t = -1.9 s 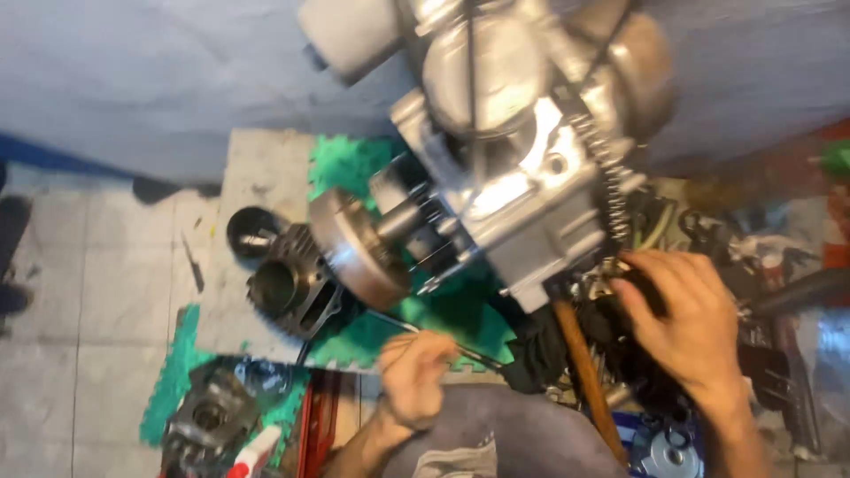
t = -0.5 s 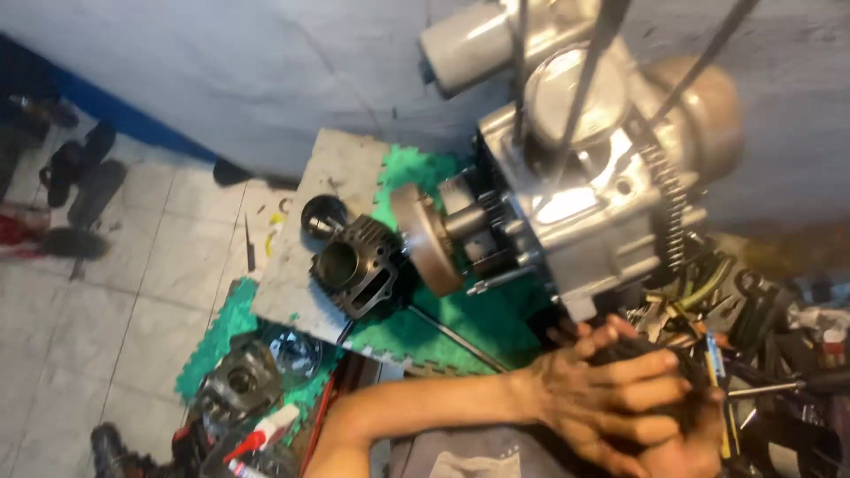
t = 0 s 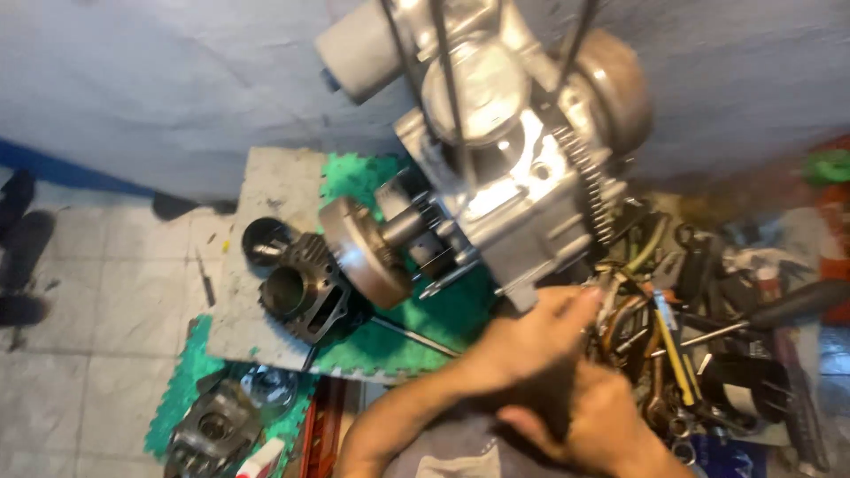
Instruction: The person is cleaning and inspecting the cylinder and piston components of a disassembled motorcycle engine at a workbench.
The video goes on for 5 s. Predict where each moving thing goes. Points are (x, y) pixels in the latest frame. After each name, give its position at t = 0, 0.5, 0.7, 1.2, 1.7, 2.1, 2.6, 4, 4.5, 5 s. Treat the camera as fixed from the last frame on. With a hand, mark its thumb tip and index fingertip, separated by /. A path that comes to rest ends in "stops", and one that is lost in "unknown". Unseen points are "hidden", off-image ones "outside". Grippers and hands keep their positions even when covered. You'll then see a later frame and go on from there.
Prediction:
motorcycle engine crankcase assembly: (491, 166) (491, 166) (491, 166) (491, 166) (491, 166) (491, 166) (491, 166) (499, 225) (461, 182) (468, 183)
rubber mallet with wooden handle: (559, 322) (559, 322) (559, 322) (569, 337) (698, 318) (692, 279) (671, 308) stops
large dark rag: (551, 396) (579, 416) (791, 393) (749, 352) stops
silver piston: (475, 93) (475, 93) (475, 93) (475, 93) (475, 93) (475, 93) (475, 93) (564, 235) (499, 161) (508, 132)
left hand: (604, 360)/(587, 360) (625, 340)/(624, 378) (579, 440)/(573, 422) (297, 348)/(305, 321) (349, 228)/(347, 229) (264, 200)/(251, 189) (354, 9)/outside (454, 302)/(339, 189) (442, 246)/(299, 186) (367, 236)/(342, 234)
right hand: (535, 407)/(550, 381) (585, 450)/(586, 389) (711, 405)/(715, 384) (548, 341)/(578, 333) (670, 323)/(701, 288) (686, 296)/(710, 287) (498, 267)/(582, 178) (589, 197)/(597, 152) (573, 216)/(593, 107) (569, 129)/(569, 74)

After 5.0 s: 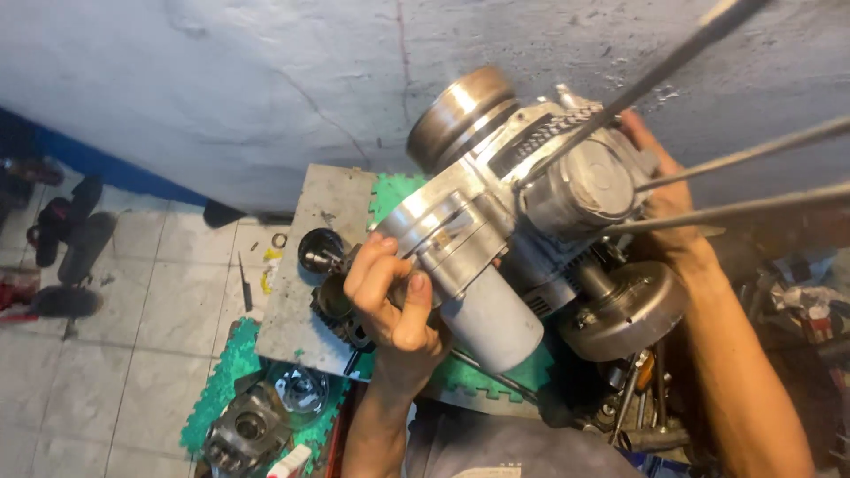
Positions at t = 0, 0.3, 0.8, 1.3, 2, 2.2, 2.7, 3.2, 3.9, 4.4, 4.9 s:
motorcycle engine crankcase assembly: (531, 226) (539, 231) (531, 222) (519, 212) (505, 197) (506, 205) (508, 213) (507, 210) (511, 212) (507, 208) (505, 216)
rubber mallet with wooden handle: (735, 359) (735, 359) (735, 359) (735, 359) (735, 359) (735, 359) (735, 359) (735, 359) (735, 359) (739, 325) (704, 354)
silver piston: (584, 186) (596, 171) (588, 153) (563, 137) (531, 109) (536, 116) (542, 124) (538, 123) (581, 108) (567, 116) (537, 118)
left hand: (433, 275)/(422, 281) (452, 283)/(461, 292) (455, 285)/(465, 296) (459, 286)/(472, 299) (458, 281)/(478, 287) (457, 278)/(485, 291) (477, 267)/(471, 283) (461, 325)/(522, 234) (468, 329)/(505, 234) (472, 326)/(508, 233) (466, 332)/(499, 245)
right hand: (622, 170)/(618, 113) (607, 172)/(598, 109) (599, 153)/(576, 103) (583, 133)/(576, 124) (548, 112)/(529, 107) (557, 113)/(536, 108) (716, 234)/(685, 196) (578, 282)/(565, 250) (596, 286)/(612, 253) (708, 304)/(752, 271) (601, 341)/(574, 284)

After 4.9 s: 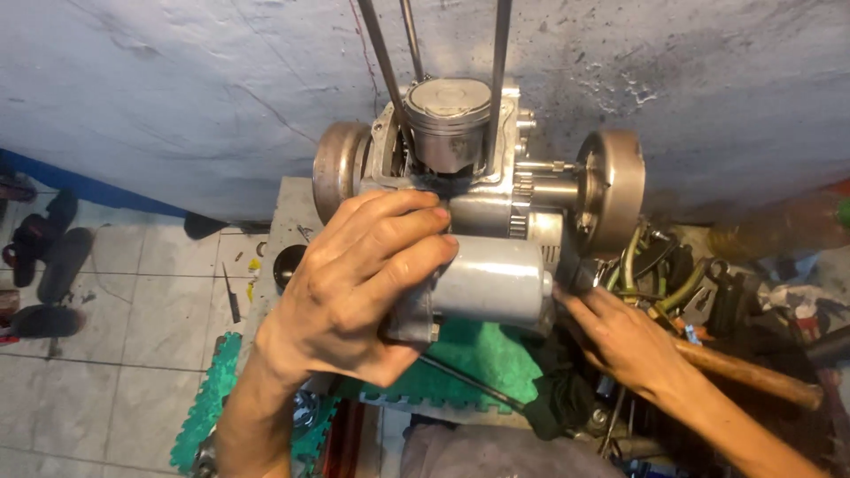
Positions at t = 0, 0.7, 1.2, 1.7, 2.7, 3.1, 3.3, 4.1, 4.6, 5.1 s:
motorcycle engine crankcase assembly: (465, 215) (462, 211) (463, 212) (463, 198) (457, 217) stops
rubber mallet with wooden handle: (677, 352) (666, 337) (673, 354) (676, 347) (622, 305) stops
small black cloth: (563, 396) (563, 396) (563, 396) (563, 396) (563, 396) (563, 396) (563, 396) (563, 396) (537, 403) (510, 322)
silver piston: (449, 119) (452, 114) (452, 116) (457, 101) (440, 117) (460, 113) (454, 105) (445, 101) stops
left hand: (424, 323)/(445, 239) (432, 329)/(450, 234) (434, 324)/(453, 231) (433, 313)/(451, 226) (397, 247)/(363, 158) (428, 165)/(384, 38) (424, 159)/(388, 49) (304, 261)/(304, 267) (526, 415)/(523, 377) (434, 445)/(444, 433)
right hand: (584, 342)/(557, 286) (559, 320)/(572, 305) (568, 309)/(590, 301) (575, 309)/(586, 294) (647, 270)/(652, 249) (505, 159)/(537, 57) (484, 156)/(515, 50) (719, 245)/(722, 205) (567, 413)/(562, 382) unknown

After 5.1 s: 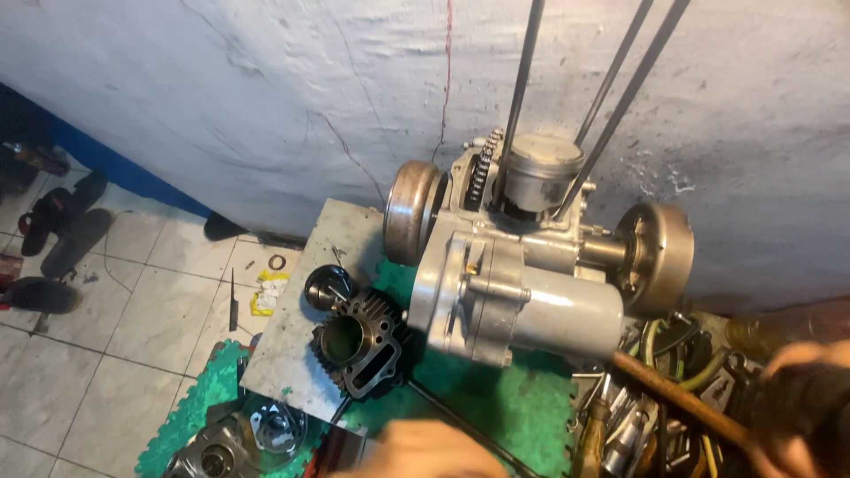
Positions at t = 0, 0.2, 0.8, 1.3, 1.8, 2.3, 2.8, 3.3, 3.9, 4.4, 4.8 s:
small black cloth: (553, 378) (548, 337) (530, 166) (642, 212) (533, 209) (535, 172) (590, 216) (612, 232) (573, 205) (584, 120) (541, 147)
left hand: outside/(487, 472) (408, 241)/(411, 229) (482, 188)/(504, 132) (479, 191)/(505, 135) (476, 188)/(502, 139) (480, 191)/(507, 136) (505, 207)/(505, 142) (515, 209)/(501, 143) (504, 195)/(495, 152) (499, 195)/(491, 144) (502, 194)/(498, 144)

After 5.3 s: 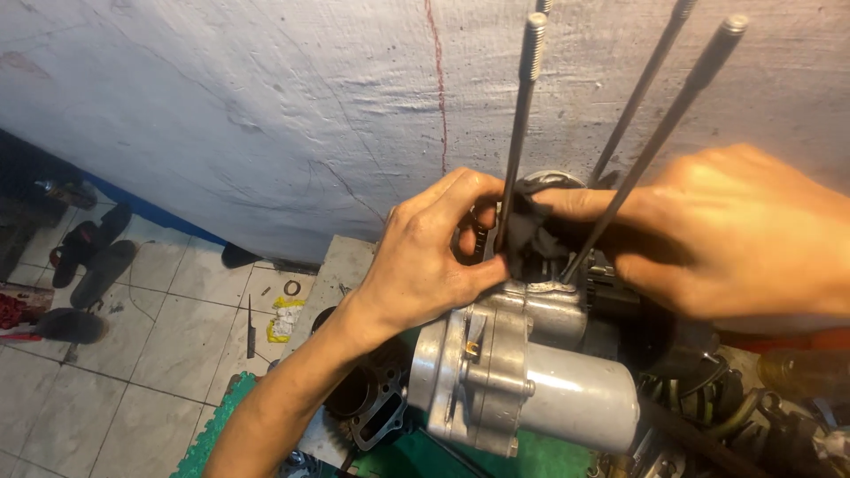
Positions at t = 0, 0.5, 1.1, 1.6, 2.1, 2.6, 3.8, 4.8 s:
small black cloth: (534, 232) (699, 391) (647, 463) stops
silver piston: (551, 193) (558, 219) (561, 221) (558, 230) (560, 223) (560, 231) stops
left hand: (515, 250)/(511, 196) (523, 255)/(506, 204) (532, 264)/(528, 171) (532, 265)/(519, 178) (541, 258)/(516, 189) (537, 258)/(523, 207) (540, 265)/(525, 195) (541, 262)/(524, 193)
right hand: (636, 263)/(556, 197) (701, 428)/(676, 386) (613, 265)/(614, 191) (601, 243)/(605, 187) (611, 236)/(603, 182) (613, 248)/(606, 201) (599, 248)/(612, 202) (588, 255)/(600, 202)

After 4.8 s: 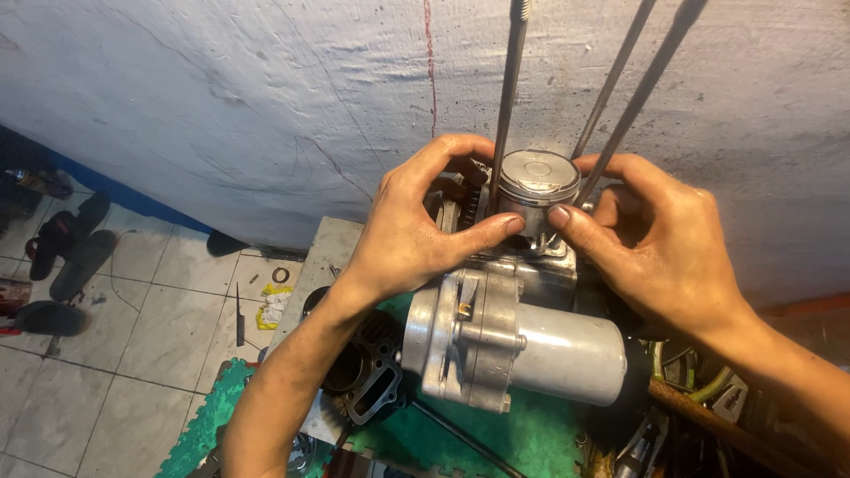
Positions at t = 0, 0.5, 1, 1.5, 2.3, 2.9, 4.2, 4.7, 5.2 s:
right hand: (565, 218)/(577, 167) (563, 214)/(578, 169) (561, 217)/(574, 164) (530, 224)/(573, 176) (556, 221)/(578, 162) (565, 227)/(580, 176) (557, 229)/(583, 161) stops

